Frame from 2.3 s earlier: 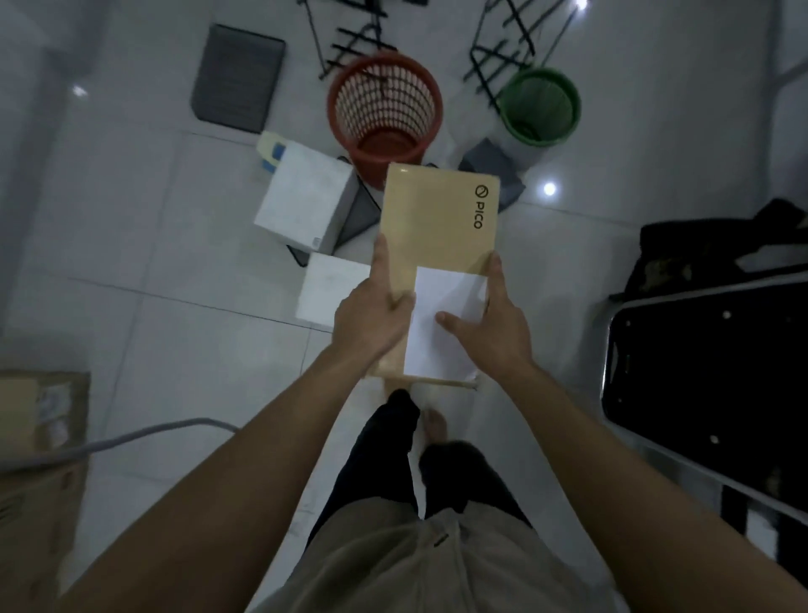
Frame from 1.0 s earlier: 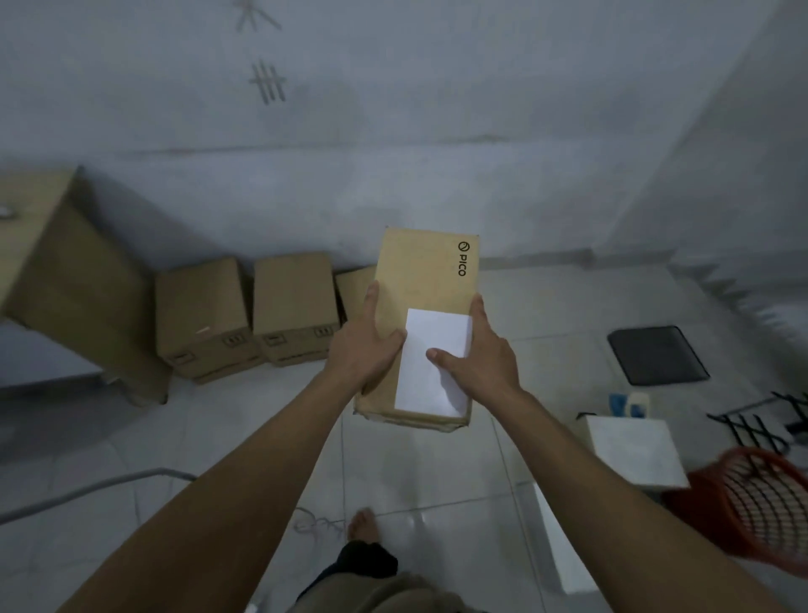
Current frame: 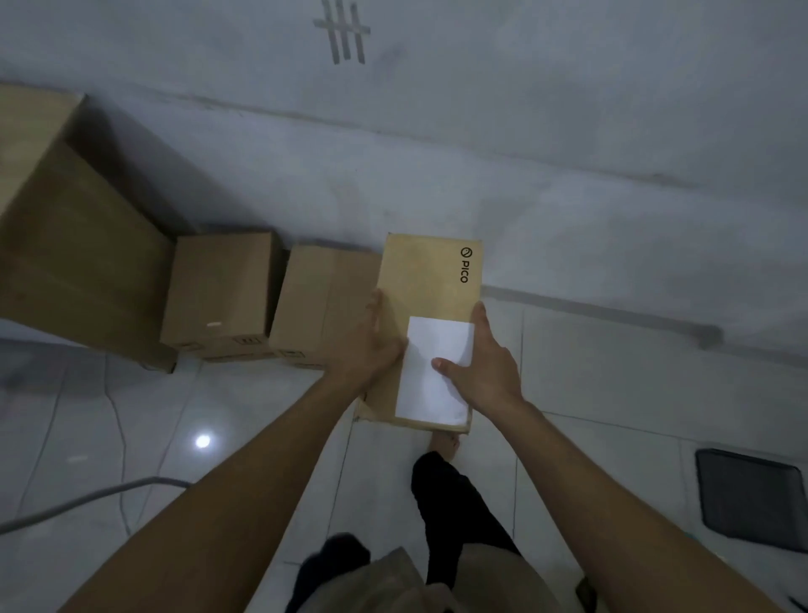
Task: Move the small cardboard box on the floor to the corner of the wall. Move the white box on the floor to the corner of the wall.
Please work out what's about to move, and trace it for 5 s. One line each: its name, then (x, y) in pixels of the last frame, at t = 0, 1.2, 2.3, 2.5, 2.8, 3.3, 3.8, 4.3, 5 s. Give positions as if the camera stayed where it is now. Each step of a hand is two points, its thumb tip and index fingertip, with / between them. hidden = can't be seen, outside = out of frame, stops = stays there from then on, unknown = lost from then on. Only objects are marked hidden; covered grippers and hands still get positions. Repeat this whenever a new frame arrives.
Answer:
small PICO cardboard box: (425, 331) (435, 305) (411, 314) stops
left hand: (411, 335)/(374, 287) (426, 298)/(417, 287) (388, 326)/(383, 299) (393, 322)/(382, 299) (402, 315)/(393, 300) (428, 347)/(428, 328) (517, 469)/(528, 440) outside outside
right hand: (432, 355)/(484, 300) (447, 304)/(459, 296) (426, 342)/(445, 309) (426, 343)/(446, 311) (422, 336)/(448, 311) (429, 379)/(462, 354) (508, 521)/(557, 512) outside outside

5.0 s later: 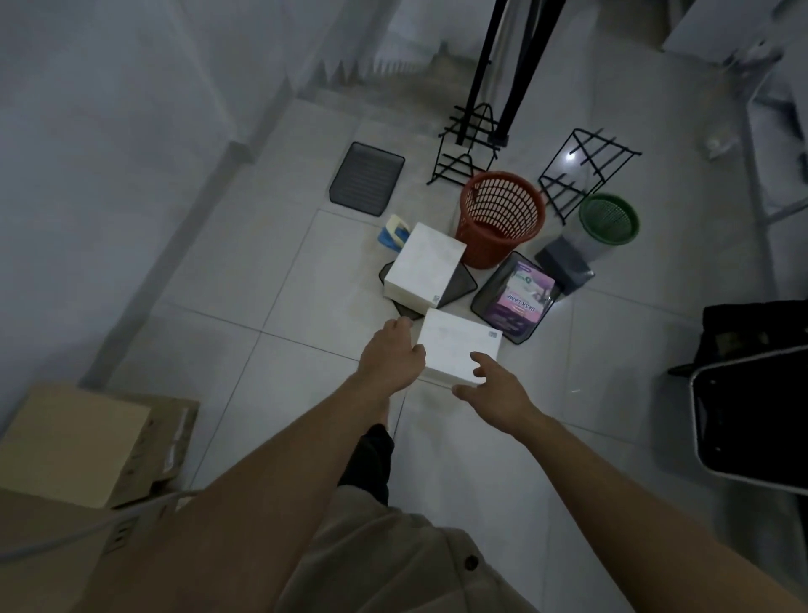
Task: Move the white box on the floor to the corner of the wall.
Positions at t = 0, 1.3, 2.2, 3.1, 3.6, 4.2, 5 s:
white box: (458, 346) (454, 353) (437, 303) (267, 279) (185, 313) (174, 314) (177, 355)
left hand: (419, 341)/(409, 318) (438, 342)/(431, 320) (423, 286)/(401, 260) (229, 286)/(180, 277) (131, 335)/(81, 342) (140, 336)/(109, 358) (183, 352)/(167, 377)
right hand: (451, 386)/(473, 352) (468, 360)/(498, 344) (461, 304)/(500, 273) (285, 265)/(295, 201) (178, 290)/(164, 231) (160, 287)/(123, 256) (164, 321)/(122, 327)

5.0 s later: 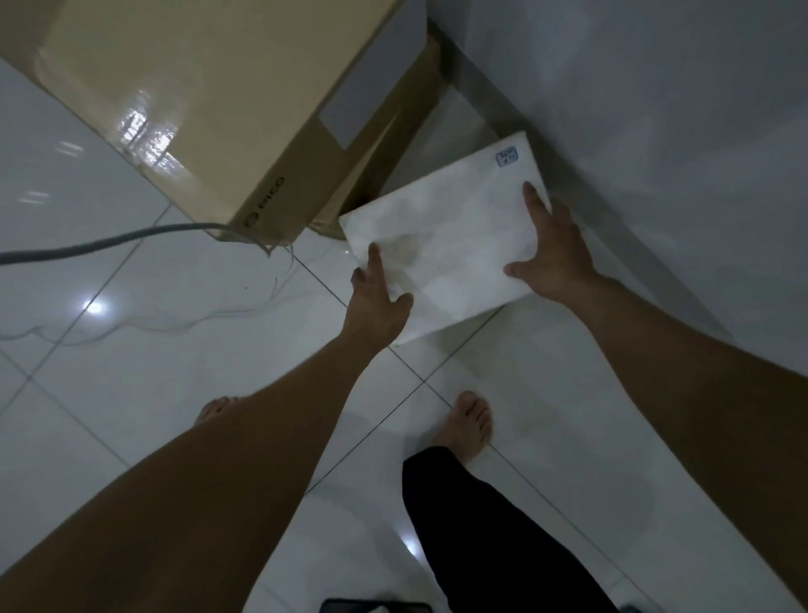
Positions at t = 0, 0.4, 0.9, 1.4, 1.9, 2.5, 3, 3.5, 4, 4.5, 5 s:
white box: outside outside outside outside outside outside outside outside outside (446, 449) (471, 261)
left hand: (407, 292)/(370, 241) (376, 296)/(354, 255) (225, 381)/(244, 320) (178, 603)/(233, 532) outside outside outside outside outside (226, 520)/(261, 420) (297, 315)/(302, 231)
right hand: (504, 268)/(531, 182) (472, 265)/(508, 206) (296, 397)/(357, 353) outside outside outside outside outside outside outside (350, 416)/(486, 394)

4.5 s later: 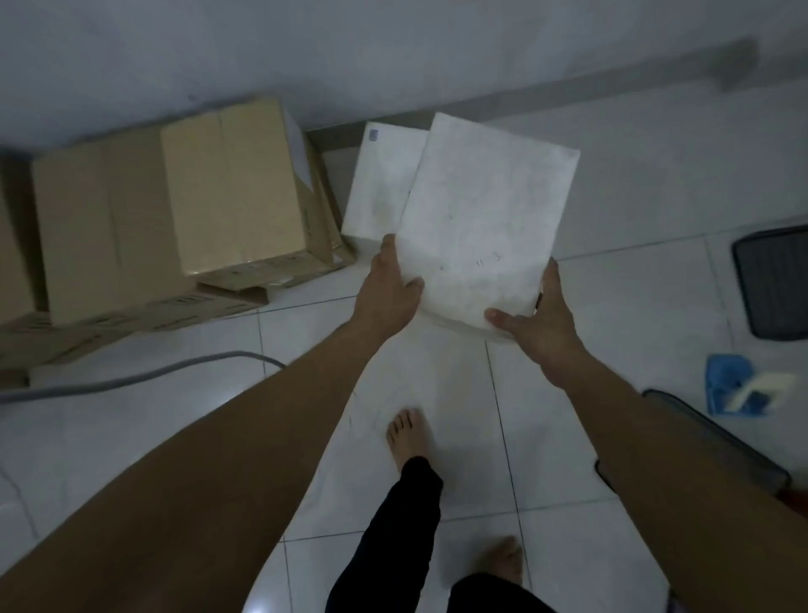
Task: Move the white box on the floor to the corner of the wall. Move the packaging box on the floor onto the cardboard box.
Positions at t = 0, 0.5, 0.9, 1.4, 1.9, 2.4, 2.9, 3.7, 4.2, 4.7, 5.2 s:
white box: (485, 224) (404, 166) (381, 161) (381, 167) (381, 157) (384, 169) stops
left hand: (418, 277)/(389, 234) (364, 222)/(333, 201) (372, 219)/(331, 204) (368, 213)/(326, 191) (365, 228)/(350, 207) (372, 269)/(363, 248) (400, 347)/(397, 316) outside/(723, 576) outside outside outside
right hand: (482, 314)/(539, 255) (423, 227)/(458, 169) (419, 200)/(436, 142) (424, 187)/(429, 138) (418, 213)/(417, 175) (413, 273)/(420, 243) (444, 364)/(460, 338) outside outside outside outside

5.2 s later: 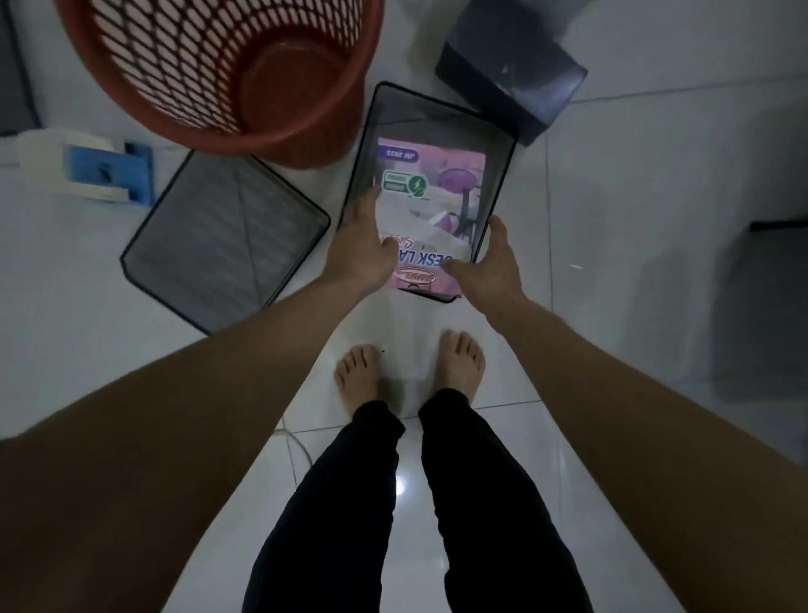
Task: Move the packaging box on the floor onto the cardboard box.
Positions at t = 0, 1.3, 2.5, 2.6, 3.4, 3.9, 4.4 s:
pink desk lamp box: (425, 217) (347, 177) hidden hidden outside outside outside

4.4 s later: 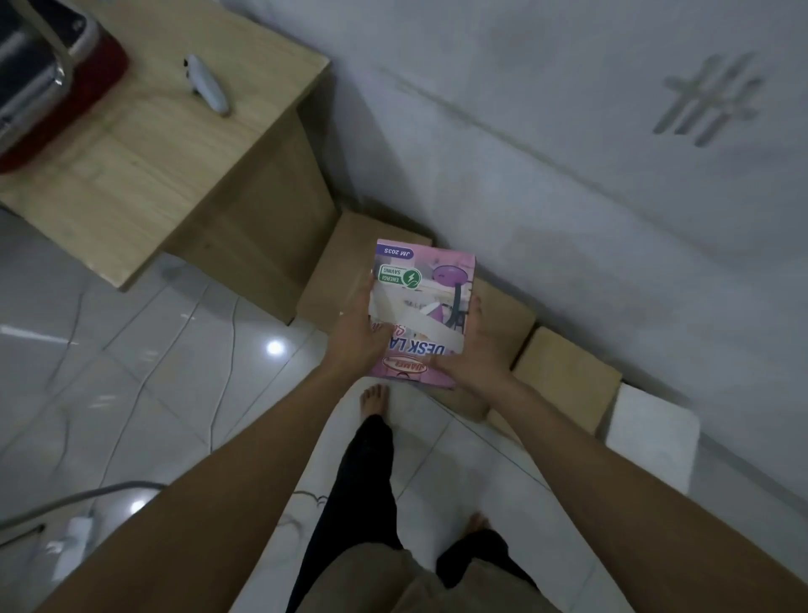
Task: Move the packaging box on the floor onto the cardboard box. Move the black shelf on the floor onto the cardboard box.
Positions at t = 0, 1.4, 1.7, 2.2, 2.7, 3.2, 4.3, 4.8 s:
pink desk lamp box: (420, 310) (364, 265) (364, 265) (364, 265) (364, 265) (364, 265) hidden hidden
left hand: (395, 322)/(378, 278) (336, 300)/(337, 282) (347, 370)/(349, 351) (389, 541)/(401, 500) outside outside outside outside
right hand: (421, 356)/(470, 293) (360, 313)/(367, 294) (369, 391)/(396, 365) (414, 602)/(451, 555) outside outside outside unknown

